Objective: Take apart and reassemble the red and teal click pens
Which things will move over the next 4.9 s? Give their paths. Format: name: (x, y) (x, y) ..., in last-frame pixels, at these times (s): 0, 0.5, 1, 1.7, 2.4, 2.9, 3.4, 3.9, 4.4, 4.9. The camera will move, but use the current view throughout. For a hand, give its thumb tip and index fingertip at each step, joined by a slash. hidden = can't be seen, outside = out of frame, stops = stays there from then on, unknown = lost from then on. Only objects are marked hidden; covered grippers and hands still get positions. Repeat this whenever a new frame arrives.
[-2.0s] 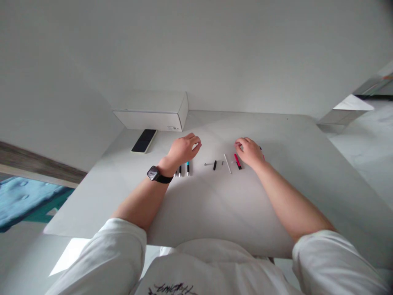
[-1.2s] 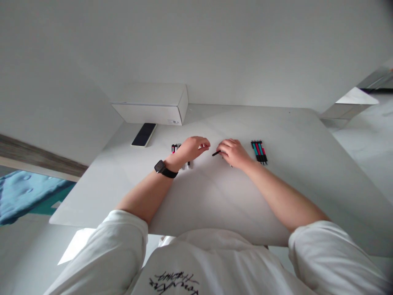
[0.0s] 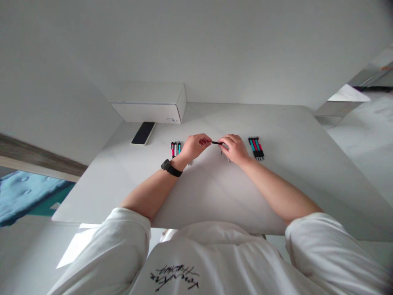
small pen spring: (221, 152) (221, 152) (221, 152) (221, 152) (221, 152) (221, 152) (221, 152) (219, 147) (218, 144) hidden
right hand: (221, 145)/(219, 144) (222, 144)/(219, 143) (221, 144)/(220, 143) (223, 144)/(220, 142) (222, 146)/(219, 140) (222, 144)/(219, 143) (222, 148)/(220, 147) (223, 146)/(221, 147) (222, 144)/(219, 145) (226, 139)/(225, 140)

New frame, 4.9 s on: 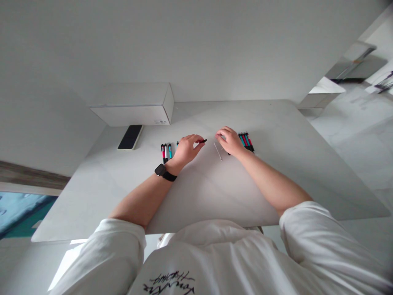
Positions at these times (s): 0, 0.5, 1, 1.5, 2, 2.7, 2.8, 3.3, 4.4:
black pen grip section: (202, 141) (199, 137) (198, 136) (202, 142) (202, 142) (203, 142) (203, 142) (208, 154) (210, 160)
silver pen tip: hidden hidden hidden hidden hidden hidden hidden (202, 154) (204, 162)
white ink refill: (217, 150) (218, 152) (211, 146) (217, 133) (216, 132) (213, 136) (213, 137) (217, 154) (218, 157)
red pen barrel: hidden hidden hidden (227, 149) (227, 149) (227, 148) (227, 148) (227, 148) (210, 141)
left hand: (204, 144)/(204, 142) (201, 140)/(201, 138) (200, 140)/(200, 137) (203, 145)/(204, 142) (204, 145)/(204, 143) (205, 145)/(205, 143) (205, 145)/(205, 143) (209, 156)/(211, 155) (208, 144)/(208, 141)
right hand: (216, 137)/(215, 138) (214, 149)/(216, 147) (212, 147)/(212, 147) (218, 130)/(220, 130) (219, 128)/(222, 129) (211, 138)/(211, 138) (210, 139)/(211, 139) (226, 144)/(227, 143) (211, 144)/(210, 141)

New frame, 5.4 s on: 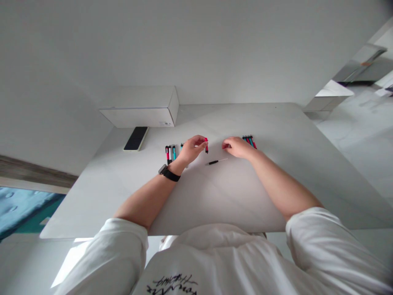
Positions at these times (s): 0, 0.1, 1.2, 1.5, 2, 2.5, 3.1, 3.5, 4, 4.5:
black pen grip section: (213, 162) (213, 162) (213, 162) (213, 162) (213, 162) (213, 163) (204, 141) (204, 140) (208, 144) (210, 144)
white ink refill: (222, 160) (222, 160) (222, 160) (222, 160) (222, 160) (222, 159) (213, 139) (213, 140) (214, 144) hidden
red pen barrel: (206, 145) (207, 147) (213, 144) (212, 146) (212, 144) (223, 137) (226, 137) (225, 138) (220, 143) (219, 144)
left hand: (208, 143)/(207, 143) (210, 145)/(209, 144) (212, 147)/(211, 146) (211, 144)/(210, 145) (207, 140)/(209, 143) (212, 165)/(212, 162) (201, 144)/(202, 142) (201, 143)/(202, 142) (204, 145)/(205, 144) (207, 145)/(208, 145)
right hand: (226, 149)/(223, 150) (220, 143)/(220, 143) (214, 144)/(214, 143) (214, 143)/(214, 142) (215, 143)/(215, 141) (226, 130)/(227, 130) (221, 140)/(221, 139) (219, 140)/(219, 140) (216, 145)/(215, 144) (215, 146)/(213, 143)

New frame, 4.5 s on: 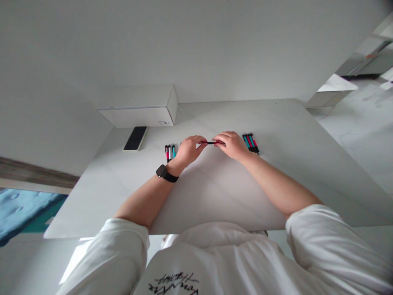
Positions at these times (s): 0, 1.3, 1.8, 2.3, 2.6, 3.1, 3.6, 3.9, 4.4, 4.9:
black pen grip section: (209, 143) (210, 145) (209, 145) (210, 146) (211, 146) (209, 146) (206, 137) (221, 145) (223, 147) (224, 146)
silver pen tip: hidden hidden (203, 145) (203, 145) (203, 146) (203, 147) (201, 139) (219, 149) stops
red pen barrel: (219, 143) (218, 145) (219, 145) (218, 146) (218, 145) (218, 145) (216, 134) (226, 136) (229, 137) (230, 136)
right hand: (215, 145)/(213, 142) (215, 146)/(212, 141) (215, 147)/(212, 142) (215, 148)/(211, 142) (214, 148)/(210, 143) (217, 146)/(212, 138) (223, 130)/(223, 129) (230, 123)/(226, 124) (234, 125)/(232, 129) (235, 122)/(233, 129)

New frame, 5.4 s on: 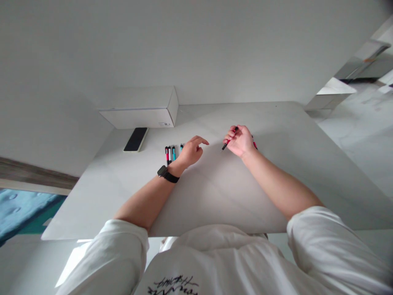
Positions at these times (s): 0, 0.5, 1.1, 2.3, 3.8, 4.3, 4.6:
black pen grip section: (225, 147) (255, 128) (272, 145) (253, 155) hidden hidden hidden
silver pen tip: (222, 151) (251, 132) (276, 149) (255, 160) hidden hidden hidden
red pen barrel: (231, 137) (267, 118) (265, 138) (243, 143) stops
teal pen barrel: (182, 147) (182, 147) (182, 147) hidden (207, 159) (212, 146) (211, 147)
black pen grip with refill: hidden hidden hidden (184, 163) hidden (205, 145) (204, 146)
left hand: (198, 150)/(209, 145) (204, 147)/(209, 146) (205, 149)/(210, 148) (194, 142)/(197, 139) (206, 160)/(205, 159) (206, 152)/(207, 143) (205, 148)/(205, 146)
right hand: (238, 123)/(235, 130) (276, 100)/(264, 107) (255, 136)/(259, 135) (248, 144)/(247, 143) (216, 152)/(214, 152) (218, 147)/(217, 148) (217, 147)/(216, 150)

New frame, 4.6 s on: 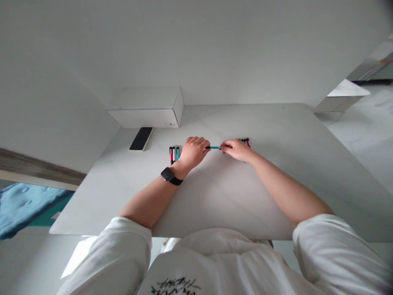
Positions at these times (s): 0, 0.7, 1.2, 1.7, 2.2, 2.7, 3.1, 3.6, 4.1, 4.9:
teal pen barrel: (216, 148) (216, 148) (217, 148) (216, 148) (217, 148) (216, 147) (216, 147) (219, 147) (224, 142) (222, 150)
right hand: (221, 148)/(221, 151) (221, 149)/(220, 148) (220, 148)/(218, 147) (220, 148)/(219, 149) (220, 149)/(219, 148) (220, 148)/(219, 148) (220, 148)/(220, 148) (220, 149)/(220, 147) (227, 144)/(224, 136) (223, 147)/(222, 145)

